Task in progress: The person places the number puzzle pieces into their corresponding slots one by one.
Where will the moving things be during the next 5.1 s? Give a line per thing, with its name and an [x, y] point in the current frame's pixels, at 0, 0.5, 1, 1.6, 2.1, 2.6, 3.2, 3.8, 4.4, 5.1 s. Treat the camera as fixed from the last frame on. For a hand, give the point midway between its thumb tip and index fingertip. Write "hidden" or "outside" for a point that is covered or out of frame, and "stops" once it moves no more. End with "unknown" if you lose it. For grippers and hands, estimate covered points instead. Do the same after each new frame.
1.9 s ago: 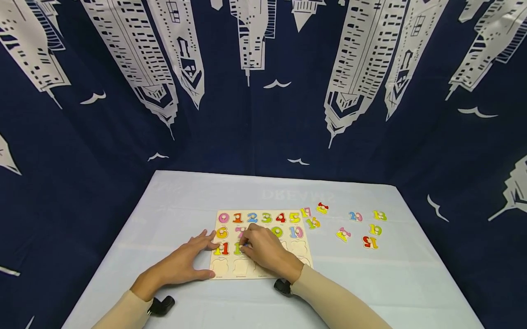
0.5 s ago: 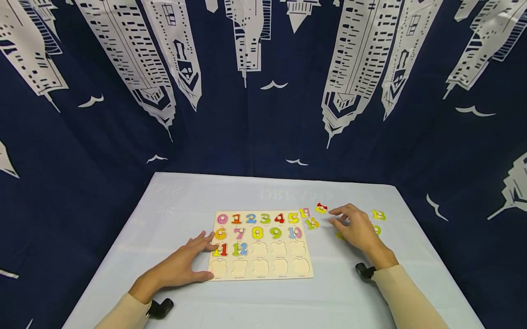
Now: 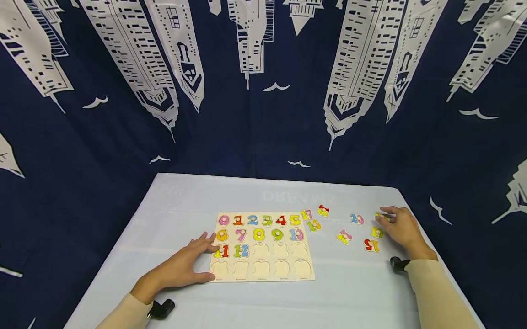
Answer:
yellow and green number 13 puzzle piece: [381, 218] [380, 219] [378, 216] [335, 220] [274, 240] [261, 250] stops
right hand: [384, 214] [388, 218] [385, 216] [342, 220] [282, 240] [267, 250] [266, 251] [277, 250] [328, 234] [348, 238]

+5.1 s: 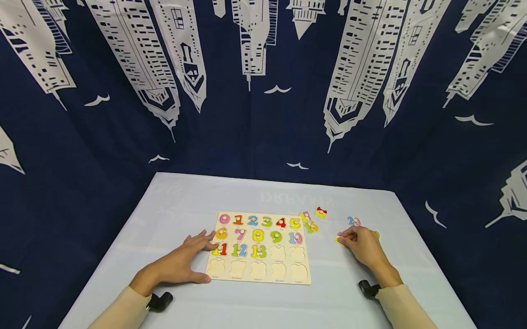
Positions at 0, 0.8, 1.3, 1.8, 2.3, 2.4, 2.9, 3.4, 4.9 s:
pink and yellow number 14 puzzle piece: [341, 239] [299, 245] [278, 255] stops
orange and red number 15 puzzle piece: [368, 247] [368, 247] [368, 247] [368, 247] [368, 247] [368, 247] [368, 248] [365, 251] [296, 253]
right hand: [345, 240] [305, 244] [282, 254] [281, 252] [310, 249] [323, 247] [370, 249] [369, 250] [304, 253]

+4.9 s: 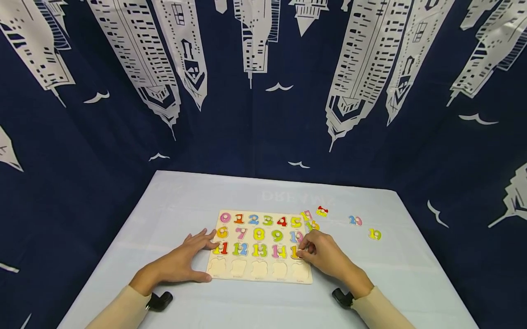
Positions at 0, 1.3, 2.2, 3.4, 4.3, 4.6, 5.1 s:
green and orange number 16 puzzle piece: [312, 226] [312, 226] [312, 225] [250, 251] [218, 264] stops
right hand: [305, 253] [352, 235] [317, 227] [256, 252] [223, 266] [236, 257] [297, 220]

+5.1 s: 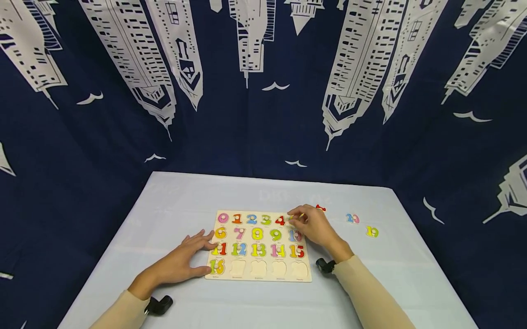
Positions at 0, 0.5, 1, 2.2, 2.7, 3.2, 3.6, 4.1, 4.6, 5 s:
yellow and pink number 17 puzzle piece: [304, 214] [304, 214] [307, 213] [279, 230] [254, 247] [239, 265] stops
right hand: [294, 219] [310, 213] [313, 213] [284, 230] [260, 248] [246, 263] [244, 266] [244, 266] [269, 248] [314, 211]

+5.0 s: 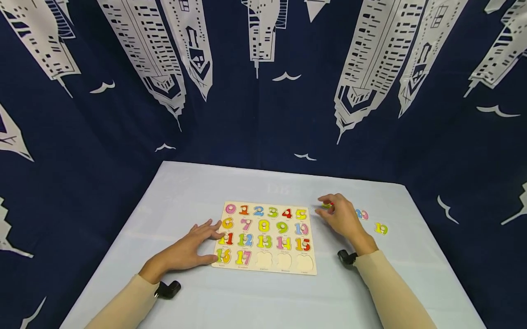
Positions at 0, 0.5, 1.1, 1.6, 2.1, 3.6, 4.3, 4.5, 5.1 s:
red and yellow number 18 puzzle piece: [328, 206] [327, 204] [326, 205] [311, 217] [283, 243] [265, 260] stops
yellow and green number 19 puzzle piece: [381, 228] [381, 228] [381, 228] [381, 228] [381, 228] [381, 228] [381, 228] [382, 227] [370, 229]
right hand: [322, 206] [333, 204] [331, 205] [317, 218] [290, 243] [310, 240] [385, 225] [387, 227] [376, 230]

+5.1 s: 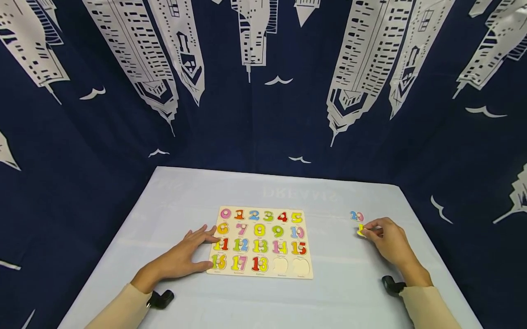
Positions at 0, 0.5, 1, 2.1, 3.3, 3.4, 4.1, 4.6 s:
yellow and green number 19 puzzle piece: [364, 230] [333, 237] [296, 254] [280, 265] stops
right hand: [370, 231] [339, 238] [301, 255] [285, 266] [353, 217] [356, 216] [363, 217] [362, 219]

